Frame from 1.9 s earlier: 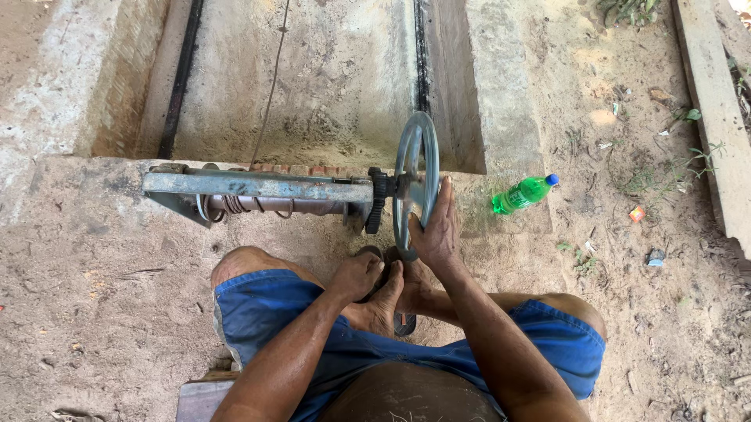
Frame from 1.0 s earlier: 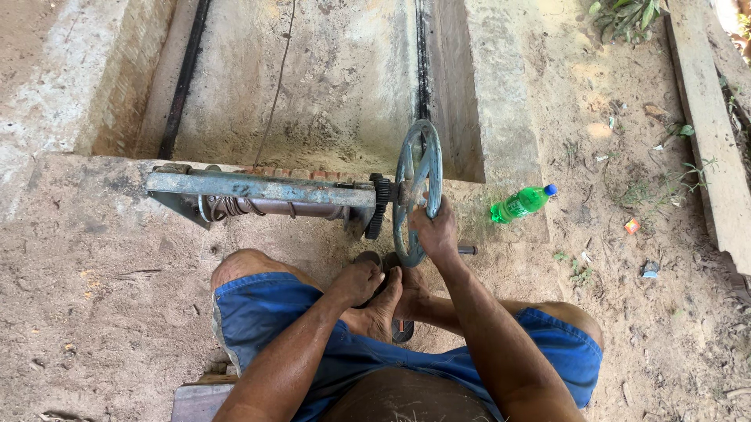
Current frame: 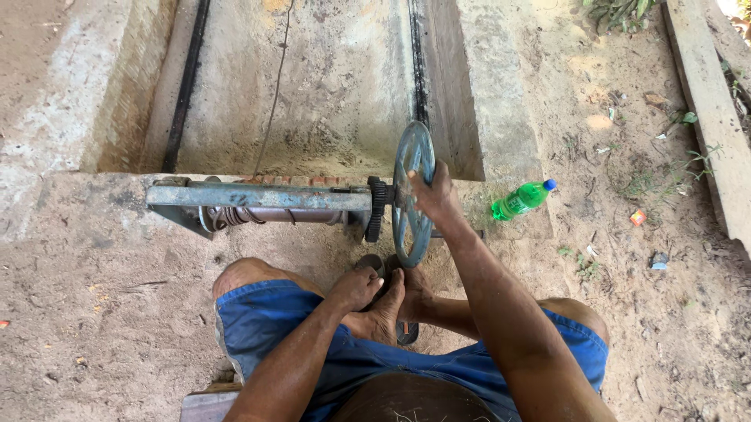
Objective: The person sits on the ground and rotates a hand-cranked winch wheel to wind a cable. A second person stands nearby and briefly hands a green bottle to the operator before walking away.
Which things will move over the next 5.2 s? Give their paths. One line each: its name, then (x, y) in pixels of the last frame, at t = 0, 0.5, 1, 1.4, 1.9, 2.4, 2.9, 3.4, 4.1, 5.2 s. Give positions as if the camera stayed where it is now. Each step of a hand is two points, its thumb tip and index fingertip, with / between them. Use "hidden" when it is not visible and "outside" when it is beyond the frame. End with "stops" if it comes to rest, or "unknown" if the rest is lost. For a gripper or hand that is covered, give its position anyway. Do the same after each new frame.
left hand: (381, 279)/(374, 277) (385, 282)/(377, 279) (384, 284)/(376, 280) (385, 274)/(381, 271) (421, 169)/(414, 169) (413, 263)/(408, 239) (434, 158)/(420, 170) (406, 256)/(401, 257) (432, 214)/(413, 201) (436, 156)/(417, 159)
right hand: (414, 174)/(429, 166) (419, 192)/(436, 171) (420, 183)/(434, 161) (420, 199)/(431, 188) (423, 269)/(422, 264) (421, 161)/(420, 167) (412, 263)/(418, 255) (437, 196)/(438, 180) (446, 184)/(445, 183) (399, 244)/(403, 251)

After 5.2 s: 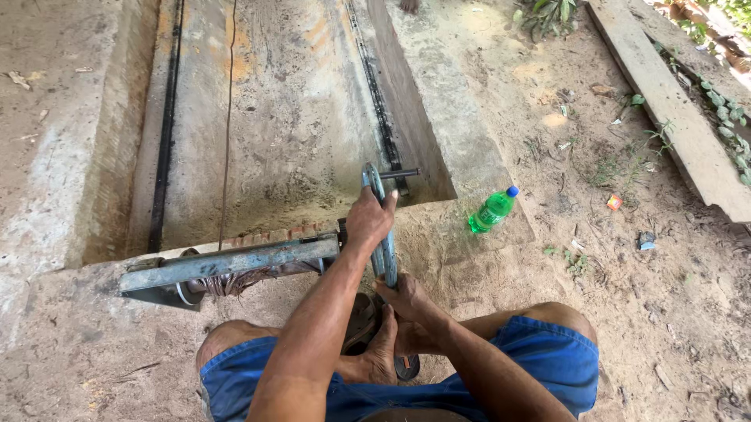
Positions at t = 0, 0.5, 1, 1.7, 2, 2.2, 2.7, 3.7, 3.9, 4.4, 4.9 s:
left hand: (390, 192)/(376, 197) (398, 225)/(371, 208) (402, 269)/(378, 245) (400, 283)/(382, 258) (396, 297)/(384, 270) (385, 301)/(381, 276) (380, 302)/(378, 289) (377, 197)/(370, 202) (388, 191)/(375, 197) (396, 234)/(381, 227) (401, 287)/(387, 276)
right hand: (376, 284)/(383, 289) (374, 294)/(379, 279) (406, 207)/(410, 181) (383, 203)/(386, 221) (377, 236)/(383, 240) (377, 244)/(385, 260) (381, 269)/(388, 278) (378, 294)/(382, 292) (378, 297)/(383, 288) (404, 322)/(391, 309) (376, 204)/(384, 196)

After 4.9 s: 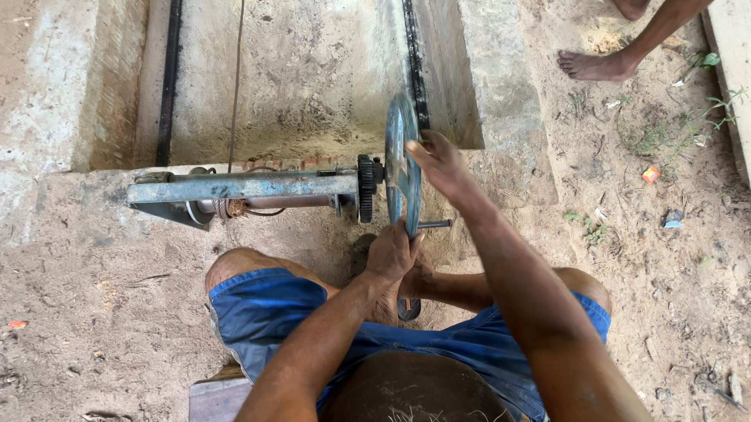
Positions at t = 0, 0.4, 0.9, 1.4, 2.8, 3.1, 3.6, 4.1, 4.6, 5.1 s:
left hand: (421, 236)/(407, 224) (400, 252)/(394, 233) (400, 263)/(390, 258) (399, 259)/(391, 259) (430, 175)/(410, 156) (428, 196)/(411, 172) (429, 223)/(412, 197) (393, 196)/(403, 195) (426, 139)/(414, 142) (439, 185)/(421, 164)
right hand: (409, 146)/(418, 138) (400, 181)/(400, 177) (403, 205)/(408, 189) (402, 204)/(410, 190) (401, 251)/(409, 241) (424, 176)/(424, 179) (407, 129)/(412, 135) (411, 175)/(424, 154) (400, 222)/(412, 205) (409, 231)/(409, 229)

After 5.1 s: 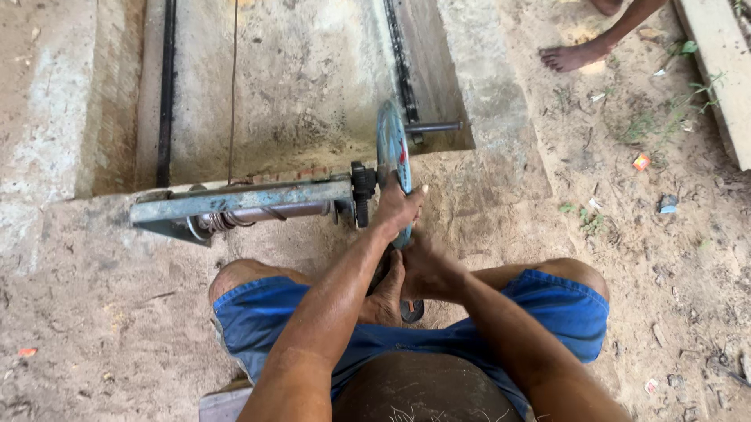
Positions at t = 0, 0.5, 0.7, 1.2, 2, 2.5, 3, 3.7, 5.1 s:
left hand: (425, 189)/(407, 170) (420, 238)/(416, 225) (409, 251)/(407, 244) (377, 148)/(360, 143) (416, 177)/(402, 176) (416, 208)/(399, 192) (400, 246)/(394, 215) (406, 129)/(385, 134) (411, 189)/(394, 171)
right hand: (402, 237)/(403, 235) (405, 143)/(414, 127) (379, 168)/(397, 160) (386, 232)/(398, 195) (416, 231)/(411, 233) (391, 120)/(391, 125) (386, 183)/(399, 184) (386, 228)/(386, 229) (397, 137)/(399, 147)

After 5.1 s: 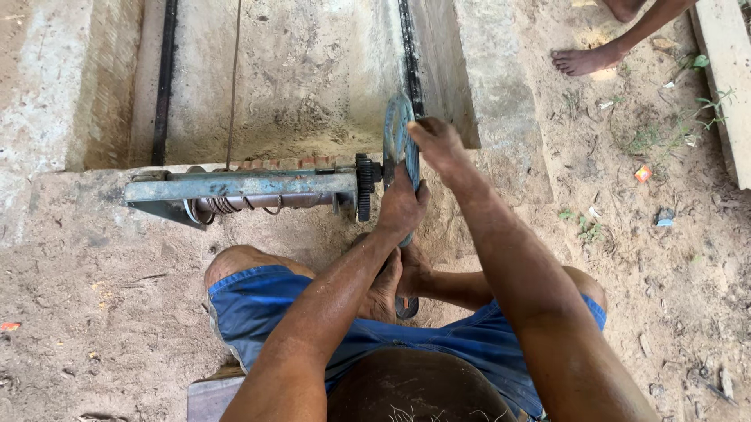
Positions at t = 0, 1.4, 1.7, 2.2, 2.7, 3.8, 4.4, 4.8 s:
blue metal winch handwheel: (400, 168) (402, 170) (404, 166) (405, 169) (403, 173) (417, 175) (423, 175) (425, 167)
left hand: (421, 184)/(405, 164) (384, 212)/(384, 203) (387, 161)/(385, 155) (421, 127)/(400, 127) (425, 152)/(402, 142) (431, 238)/(416, 218) (411, 234)/(407, 227) (409, 151)/(404, 149)
right hand: (413, 129)/(413, 141) (404, 199)/(424, 177) (396, 214)/(411, 194) (392, 238)/(398, 222) (390, 245)/(393, 231) (412, 147)/(424, 123) (421, 184)/(424, 187) (419, 215)/(421, 219)

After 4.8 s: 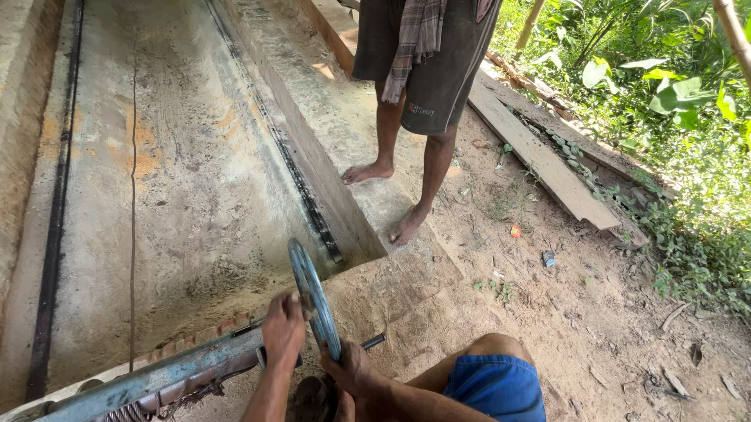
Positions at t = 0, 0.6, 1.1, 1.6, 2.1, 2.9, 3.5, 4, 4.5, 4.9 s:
blue metal winch handwheel: (315, 305) (314, 308) (286, 298) (299, 296) (332, 295) (323, 300) (323, 313) (311, 315) (305, 309) (302, 310)
left hand: (295, 296)/(291, 294) (323, 266)/(302, 270) (315, 292)/(295, 288) (338, 321)/(319, 309) (364, 345)/(344, 329) (307, 264)/(291, 268) (330, 280)/(309, 278) (333, 319)/(303, 303) (334, 336)/(304, 317) (336, 356)/(308, 333)
right hand: (323, 354)/(328, 357) (324, 388)/(330, 368) (331, 283)/(328, 281) (298, 245)/(301, 242) (323, 280)/(328, 272) (331, 348)/(337, 315) (333, 376)/(339, 349) (331, 332)/(332, 330) (286, 278)/(292, 271) (297, 295)/(304, 282)

